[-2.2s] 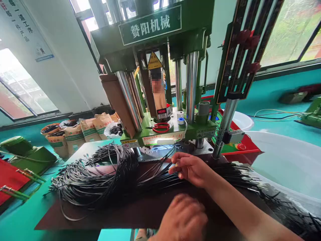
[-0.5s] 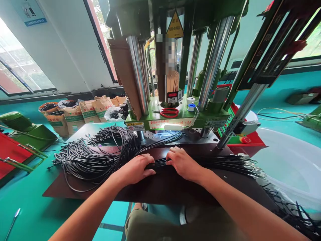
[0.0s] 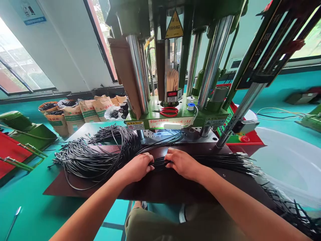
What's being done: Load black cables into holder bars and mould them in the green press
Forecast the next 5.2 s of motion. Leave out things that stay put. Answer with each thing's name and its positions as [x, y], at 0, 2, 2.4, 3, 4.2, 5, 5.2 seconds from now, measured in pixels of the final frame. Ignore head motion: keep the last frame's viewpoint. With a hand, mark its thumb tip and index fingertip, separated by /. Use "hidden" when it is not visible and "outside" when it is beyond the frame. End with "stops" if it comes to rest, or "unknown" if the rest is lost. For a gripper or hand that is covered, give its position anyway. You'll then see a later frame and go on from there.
bunch of black cables with metal plugs: hidden [173, 160] [220, 202] [209, 191] [213, 193] [211, 192] [210, 193]
left hand: [153, 168]/[153, 167] [159, 168]/[157, 166] [243, 219]/[235, 208] [212, 179]/[218, 184] [214, 180]/[218, 175] [214, 177]/[219, 179] [220, 184]/[220, 182]
right hand: [167, 164]/[167, 164] [259, 151]/[247, 152] unknown

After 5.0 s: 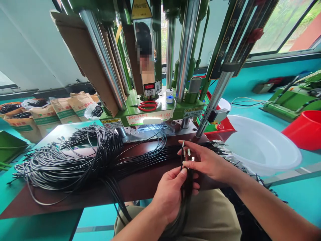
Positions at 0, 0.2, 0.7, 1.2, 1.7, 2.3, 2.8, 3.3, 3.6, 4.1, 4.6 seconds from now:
dark metal holder bar: [144, 140] [144, 140] [144, 140] [147, 141] [199, 153] [198, 153] [194, 154] [190, 154] [201, 156] [194, 158] [192, 158]
bunch of black cables with metal plugs: [187, 184] [186, 186] [183, 186] [175, 182] [178, 183] [184, 189] [185, 190] [184, 191] [177, 187] [183, 192] [183, 194]
left hand: [190, 169]/[194, 170] [195, 175]/[195, 173] [189, 169]/[187, 170] [182, 168]/[175, 166] [185, 160]/[184, 160] [201, 172]/[199, 174] [198, 173]/[201, 174] [197, 173]/[199, 174] [187, 159]/[183, 159] [203, 169]/[196, 170] [200, 172]/[195, 172]
right hand: [184, 162]/[178, 143] [182, 160]/[178, 139] [175, 156]/[167, 150] [162, 140]/[164, 138] [203, 160]/[195, 155] [205, 154]/[195, 151] [202, 156]/[192, 151] [197, 158]/[189, 153] [206, 159]/[197, 153] [201, 161]/[191, 156] [199, 162]/[190, 158]

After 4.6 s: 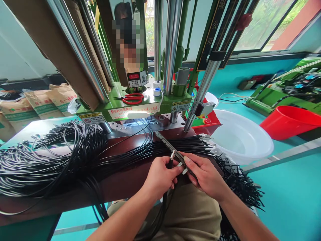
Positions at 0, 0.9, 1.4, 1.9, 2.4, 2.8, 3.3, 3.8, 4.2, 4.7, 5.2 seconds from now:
dark metal holder bar: [177, 154] [182, 155] [178, 155] [177, 156] [181, 156] [180, 156] [177, 157] [183, 157] [182, 157] stops
left hand: [184, 167]/[180, 168] [172, 167]/[168, 162] [179, 164]/[174, 160] [178, 165]/[175, 163] [164, 150]/[163, 151] [171, 152]/[168, 159] [174, 156]/[169, 161] [169, 153]/[167, 156] [170, 154]/[166, 160] stops
right hand: [184, 158]/[175, 154] [189, 157]/[181, 151] [187, 158]/[178, 153] [184, 159]/[175, 156] [187, 158]/[178, 152] [187, 157]/[178, 152] [186, 159]/[176, 155] [190, 159]/[181, 155] stops

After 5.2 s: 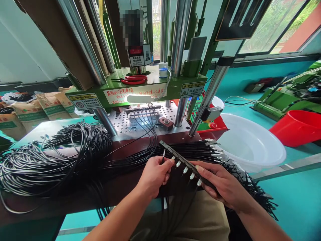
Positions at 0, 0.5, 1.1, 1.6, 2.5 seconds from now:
dark metal holder bar: [186, 163] [189, 163] [187, 165] [186, 166] [180, 140]
bunch of black cables with metal plugs: [175, 194] [177, 194] [177, 195] [176, 195] [174, 158]
left hand: [176, 159]/[171, 166] [171, 156]/[169, 158] [170, 160]/[170, 165] [169, 159]/[169, 164] [154, 122]/[144, 124]
right hand: [197, 168]/[186, 161] [198, 167]/[187, 161] [197, 168]/[186, 163] [195, 170]/[185, 164] [186, 145]/[183, 146]

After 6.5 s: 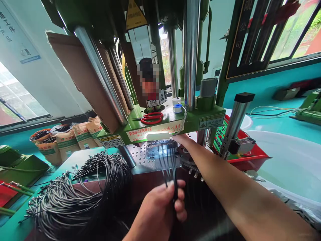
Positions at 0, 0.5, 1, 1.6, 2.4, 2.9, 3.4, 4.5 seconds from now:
dark metal holder bar: [197, 170] [197, 170] [203, 177] [210, 184] [170, 159] [163, 148] [159, 140] hidden
dark metal holder bar: hidden [161, 162] [154, 171] [160, 168] [160, 168] [160, 168] [160, 168] hidden
bunch of black cables with metal plugs: [198, 194] [198, 194] [198, 194] [205, 196] [175, 177] [173, 172] [171, 168] [171, 174]
bunch of black cables with moulded ends: [171, 187] [119, 175] [85, 167] hidden hidden hidden hidden hidden

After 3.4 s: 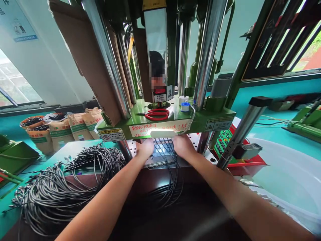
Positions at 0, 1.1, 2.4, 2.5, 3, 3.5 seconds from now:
bunch of black cables with metal plugs: [170, 167] [170, 173] [173, 173] [173, 174] [170, 174] [172, 175]
left hand: [154, 140]/[153, 140] [157, 149]/[159, 140] [167, 146]/[170, 140] [167, 146]/[170, 140] [159, 150]/[158, 142] [162, 145]/[160, 138]
right hand: [171, 140]/[171, 138] [163, 146]/[164, 143] [168, 145]/[170, 143] [167, 146]/[169, 143] [163, 148]/[164, 141] [163, 145]/[163, 139]

